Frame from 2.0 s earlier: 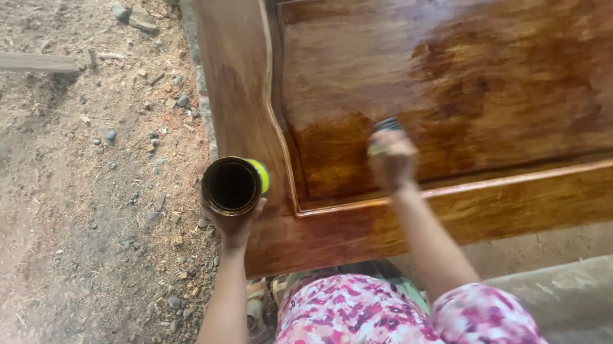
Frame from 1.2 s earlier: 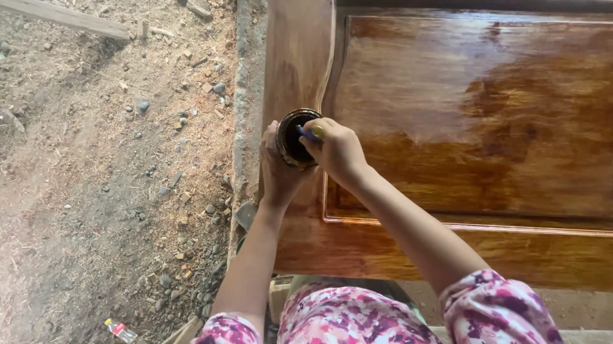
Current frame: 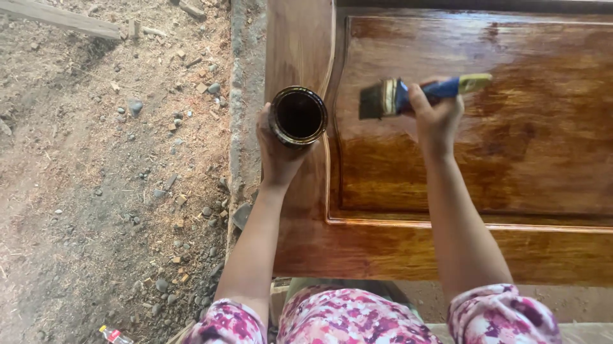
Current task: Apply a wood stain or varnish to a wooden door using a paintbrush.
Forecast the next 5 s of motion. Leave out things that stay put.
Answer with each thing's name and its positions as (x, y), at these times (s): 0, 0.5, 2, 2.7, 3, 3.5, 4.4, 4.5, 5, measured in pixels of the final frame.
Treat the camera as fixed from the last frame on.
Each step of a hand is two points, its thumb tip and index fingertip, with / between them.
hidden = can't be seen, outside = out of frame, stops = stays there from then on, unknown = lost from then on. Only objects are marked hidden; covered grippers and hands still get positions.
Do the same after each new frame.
open varnish can with yellow-green label: (298, 117) (279, 125) (276, 126) (277, 125) (275, 126) (276, 126) stops
paintbrush with blue and yellow handle: (418, 95) (494, 127) (405, 150) (439, 155) (454, 115) (469, 102) (368, 95) (360, 101) (345, 98)
left hand: (316, 139)/(268, 109) (307, 148)/(254, 117) (302, 149)/(245, 121) stops
right hand: (411, 85)/(418, 83) (497, 121)/(501, 125) (403, 147)/(410, 145) (432, 152)/(438, 151) (454, 108)/(460, 109) (457, 98)/(460, 102) (365, 88)/(371, 87) (355, 97)/(360, 94) (338, 94)/(344, 89)

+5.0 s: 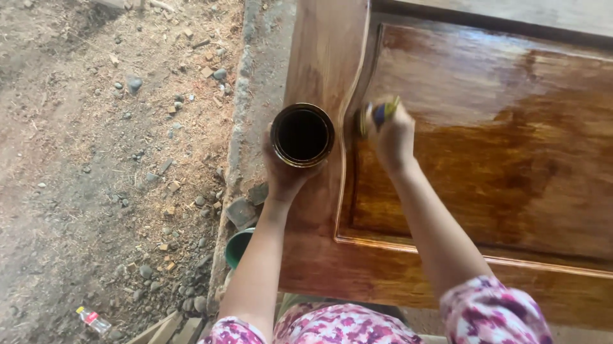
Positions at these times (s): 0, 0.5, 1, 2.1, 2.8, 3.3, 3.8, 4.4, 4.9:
open varnish can with yellow-green label: (302, 136) (304, 137) (304, 136) (305, 132) (303, 136) (301, 145) (310, 149) (358, 164) (354, 143)
paintbrush with blue and yellow handle: (375, 116) (372, 109) (379, 91) (489, 110) (486, 161) (409, 168) (421, 189) (399, 166) (377, 142)
left hand: (323, 161)/(270, 127) (326, 157)/(277, 120) (326, 157)/(276, 122) (325, 156)/(274, 121) (328, 162)/(275, 122) (327, 173)/(276, 133) (335, 177)/(284, 140) (370, 186)/(333, 147) (369, 164)/(332, 128)
right hand: (369, 111)/(377, 107) (368, 101)/(376, 102) (375, 83)/(380, 82) (491, 108)/(495, 108) (493, 154)/(498, 156) (406, 163)/(411, 161) (417, 192)/(413, 190) (386, 166)/(396, 160) (368, 140)/(374, 133)

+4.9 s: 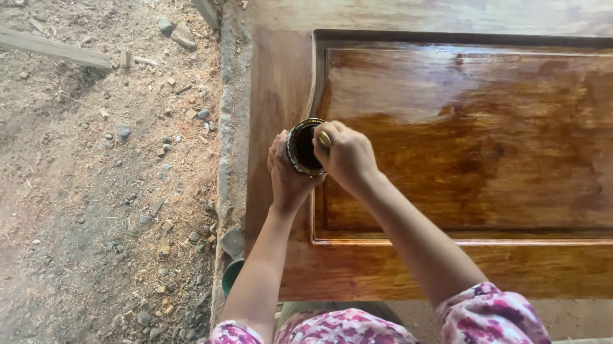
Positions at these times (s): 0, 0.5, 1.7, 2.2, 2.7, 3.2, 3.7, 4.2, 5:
open varnish can with yellow-green label: (308, 147) (309, 126) (264, 132) stops
paintbrush with blue and yellow handle: (323, 140) (331, 109) (407, 95) (393, 101) (393, 109) (432, 102) (397, 73) (397, 64) (354, 39)
left hand: (327, 165)/(285, 135) (328, 147)/(281, 118) (294, 154)/(236, 136) (296, 155)/(240, 139) (295, 152)/(240, 136) (297, 153)/(243, 135) (295, 154)/(240, 139) (296, 153)/(244, 137) (296, 151)/(245, 134)
right hand: (315, 140)/(319, 134) (318, 107)/(324, 102) (406, 89)/(415, 87) (390, 97)/(388, 104) (390, 104)/(397, 103) (427, 96)/(426, 108) (406, 64)/(407, 64) (388, 55)/(390, 65) (349, 32)/(355, 29)

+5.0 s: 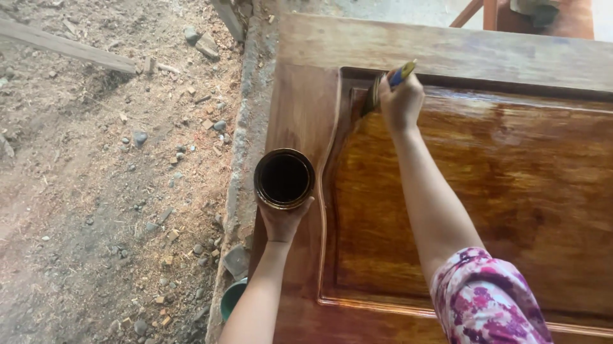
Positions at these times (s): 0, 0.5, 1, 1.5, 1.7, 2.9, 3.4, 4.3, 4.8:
paintbrush with blue and yellow handle: (387, 85) (374, 70) (365, 110) (387, 89) (387, 103) (363, 97) (548, 105) (566, 110) (370, 110)
right hand: (383, 77)/(389, 75) (366, 66)/(372, 66) (360, 109)/(366, 106) (383, 82)/(390, 82) (385, 91)/(391, 90) (361, 92)/(364, 93) (547, 100)/(553, 100) (558, 103)/(562, 103) (371, 109)/(373, 105)

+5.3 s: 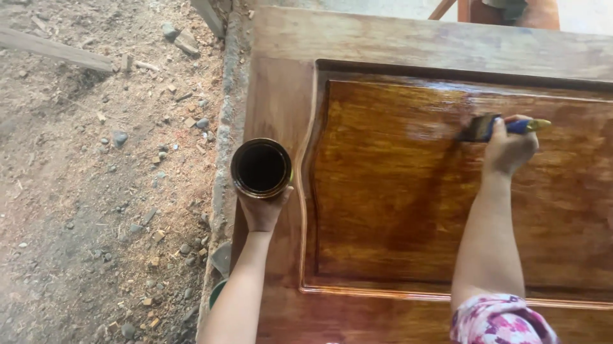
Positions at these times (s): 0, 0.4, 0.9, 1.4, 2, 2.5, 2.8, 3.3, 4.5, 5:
open varnish can with yellow-green label: (262, 168) (262, 169) (259, 168) (259, 170) (254, 171) (257, 174) (261, 173) (264, 177) (262, 247) (275, 256)
paintbrush with blue and yellow handle: (501, 127) (326, 131) (511, 149) (455, 161) (565, 154) (510, 147) outside (558, 166) outside (486, 191)
left hand: (292, 189)/(237, 170) (292, 190)/(237, 170) (291, 190)/(238, 168) (291, 192)/(237, 168) (288, 190)/(245, 169) (291, 195)/(236, 170) (293, 193)/(242, 162) (294, 192)/(255, 164) (296, 260)/(247, 234) (307, 274)/(263, 243)
right hand: (491, 118)/(494, 119) (324, 131)/(325, 130) (513, 144)/(519, 145) (451, 156)/(456, 155) (561, 149)/(560, 152) (509, 142)/(515, 141) (608, 159)/(612, 163) (556, 160)/(562, 160) outside (485, 190)/(492, 189)

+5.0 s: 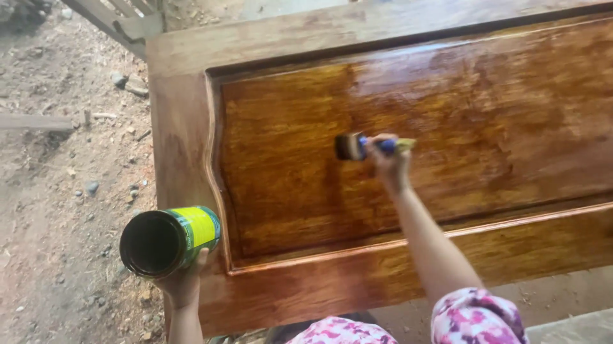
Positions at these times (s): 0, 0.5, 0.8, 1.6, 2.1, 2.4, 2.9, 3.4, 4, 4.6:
open varnish can with yellow-green label: (169, 240) (129, 275) (138, 271) (133, 282) (145, 272) (131, 286) (134, 285) (137, 291) (134, 305) (135, 304)
paintbrush with blue and yellow handle: (372, 145) (427, 145) (321, 186) (319, 210) (341, 229) (329, 234) (265, 250) (258, 243) (235, 239) (244, 142)
left hand: (204, 250)/(158, 232) (168, 281)/(114, 264) (173, 281)/(125, 261) (169, 294)/(125, 273) (177, 288)/(139, 264) (163, 301)/(126, 278) (166, 301)/(125, 277) (168, 306)/(133, 285) (168, 312)/(125, 298) (169, 310)/(126, 295)
right hand: (370, 144)/(375, 142) (418, 139)/(420, 142) (316, 193)/(315, 188) (315, 221)/(311, 212) (338, 229)/(341, 227) (330, 239)/(325, 234) (269, 247)/(268, 246) (258, 239)/(261, 236) (239, 247)/(235, 246) (235, 144)/(240, 144)

